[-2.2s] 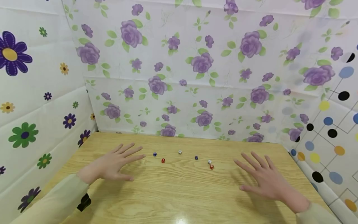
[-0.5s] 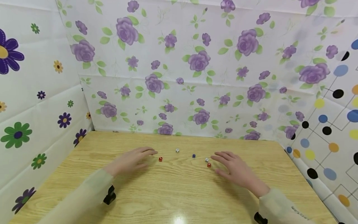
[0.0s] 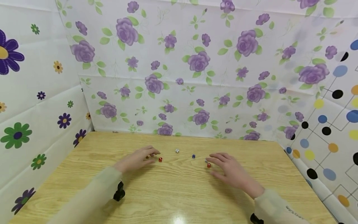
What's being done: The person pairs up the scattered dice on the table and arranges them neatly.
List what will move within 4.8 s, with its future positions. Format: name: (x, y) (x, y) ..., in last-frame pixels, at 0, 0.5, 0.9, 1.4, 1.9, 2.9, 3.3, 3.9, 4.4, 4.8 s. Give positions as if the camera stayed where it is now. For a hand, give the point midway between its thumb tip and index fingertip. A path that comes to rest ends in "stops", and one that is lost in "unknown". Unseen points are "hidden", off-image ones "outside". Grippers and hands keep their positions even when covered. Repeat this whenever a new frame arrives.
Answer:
red die: (160, 160) (160, 160) (161, 159) (160, 159) (162, 167) (172, 183) (176, 188) (178, 191) stops
left hand: (156, 156) (160, 158) (159, 157) (159, 159) (160, 166) (170, 183) (174, 188) (176, 191) stops
right hand: (205, 164) (199, 168) (196, 171) (193, 173) (190, 178) (187, 181) (185, 183) (181, 187) (179, 192) (179, 192)

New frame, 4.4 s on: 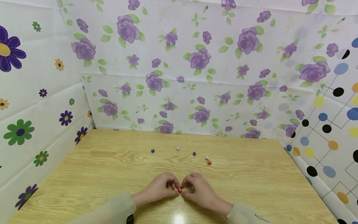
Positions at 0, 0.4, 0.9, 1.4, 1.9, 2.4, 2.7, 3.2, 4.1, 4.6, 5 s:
red die: (209, 163) (209, 163) (209, 163) (209, 163) (209, 163) (209, 163) (209, 163) (209, 162) (208, 164) (204, 170) (200, 174)
right hand: (180, 189) (180, 189) (180, 189) (180, 189) (183, 186) (205, 160) (207, 159) (206, 161) (206, 163) (202, 169) (198, 174)

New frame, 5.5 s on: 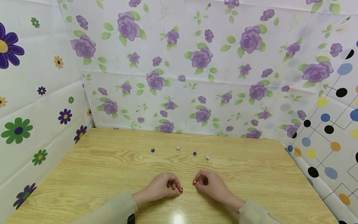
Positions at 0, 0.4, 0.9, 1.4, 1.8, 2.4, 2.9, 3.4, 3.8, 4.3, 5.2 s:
red die: (195, 182) (190, 186) (188, 190) stops
right hand: (193, 182) (189, 187) (186, 189) stops

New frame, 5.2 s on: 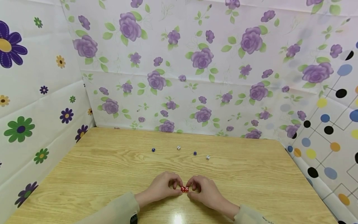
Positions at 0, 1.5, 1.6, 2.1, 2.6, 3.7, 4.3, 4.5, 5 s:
white die: (208, 157) (208, 157) (208, 157) (208, 157) (208, 157) (205, 160) (196, 167) (193, 171) (189, 174)
right hand: (185, 188) (206, 157) (207, 156) (206, 156) (206, 157) (203, 161) (194, 167) (191, 170) (188, 174)

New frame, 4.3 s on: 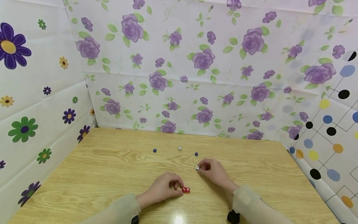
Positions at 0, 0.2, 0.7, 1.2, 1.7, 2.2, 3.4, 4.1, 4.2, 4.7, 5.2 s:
white die: (197, 167) (194, 171) (191, 175) (188, 179) stops
left hand: (182, 189) (182, 189) (181, 189) (182, 189) (182, 189) (181, 189) (173, 150) (178, 146) (179, 147) (178, 148) (178, 155)
right hand: (195, 168) (192, 171) (189, 174) (187, 179) stops

